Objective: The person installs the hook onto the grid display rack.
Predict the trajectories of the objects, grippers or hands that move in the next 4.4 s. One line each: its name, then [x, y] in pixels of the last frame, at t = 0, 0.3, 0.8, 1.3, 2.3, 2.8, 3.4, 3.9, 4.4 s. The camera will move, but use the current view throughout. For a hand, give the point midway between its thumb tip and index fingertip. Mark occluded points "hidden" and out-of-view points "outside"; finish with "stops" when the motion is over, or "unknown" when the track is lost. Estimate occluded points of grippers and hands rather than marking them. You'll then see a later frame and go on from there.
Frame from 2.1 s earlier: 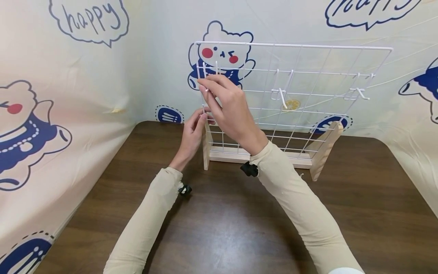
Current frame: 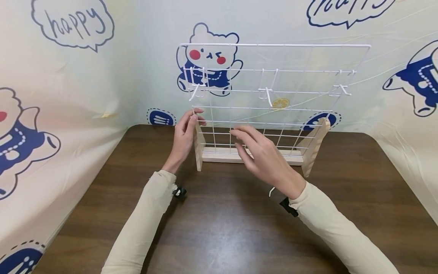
white wire hook: [272, 190] [272, 190] [272, 190] [272, 190] [279, 191] [276, 197] [273, 198] [268, 200] [268, 196]
right hand: [228, 139] [239, 146] [261, 155] [268, 171] [267, 193] [266, 187] [264, 189] [259, 198] [259, 196]

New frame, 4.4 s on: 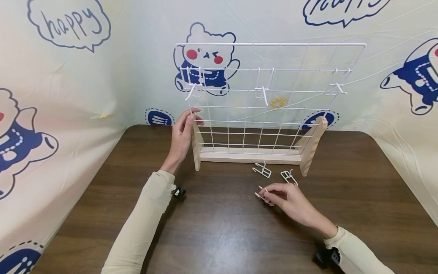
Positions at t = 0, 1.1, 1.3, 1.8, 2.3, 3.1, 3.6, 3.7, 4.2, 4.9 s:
white wire hook: [263, 195] [274, 189] [277, 186] [282, 177] [289, 164] [307, 139] [314, 127] [316, 124] [320, 117] [317, 118]
right hand: [257, 195] [266, 187] [268, 184] [275, 176] [282, 163] [302, 140] [309, 127] [310, 125] [315, 118] [313, 119]

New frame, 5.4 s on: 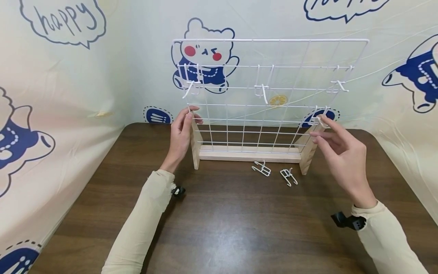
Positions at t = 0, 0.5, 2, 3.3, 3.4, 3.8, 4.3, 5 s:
right hand: [314, 129] [313, 145] [286, 168] [281, 175] stops

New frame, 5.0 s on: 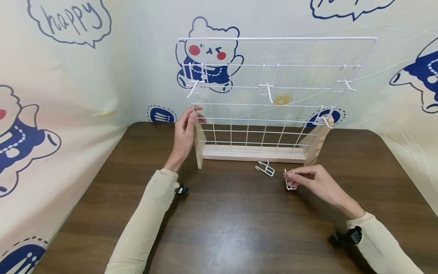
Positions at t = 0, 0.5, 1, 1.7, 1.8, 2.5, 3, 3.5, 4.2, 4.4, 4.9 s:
white wire hook: [290, 180] [291, 175] [292, 174] [291, 171] [290, 170] [288, 164] [283, 156] [285, 139] [283, 120] [284, 117] [283, 113]
right hand: [282, 175] [284, 172] [285, 171] [283, 169] [283, 168] [281, 164] [276, 158] [279, 143] [276, 123] [275, 119] [274, 116]

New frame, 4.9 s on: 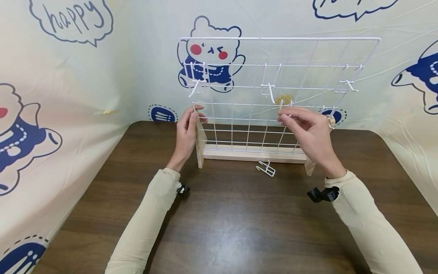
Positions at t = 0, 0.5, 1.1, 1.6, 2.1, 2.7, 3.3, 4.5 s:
right hand: [276, 116] [271, 128] [275, 144] [267, 153] [261, 158] [259, 165] stops

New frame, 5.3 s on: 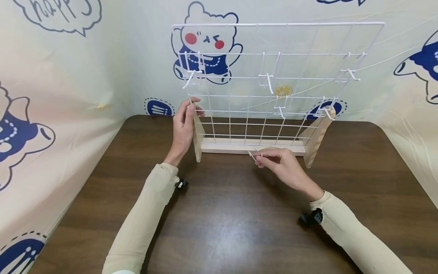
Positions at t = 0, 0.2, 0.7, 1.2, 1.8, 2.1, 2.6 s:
white wire hook: [256, 158] [254, 153] [247, 141] [241, 132] [237, 130] [236, 135] [240, 133]
right hand: [249, 157] [247, 152] [239, 141] [230, 134] [225, 132] [224, 142] [227, 148]

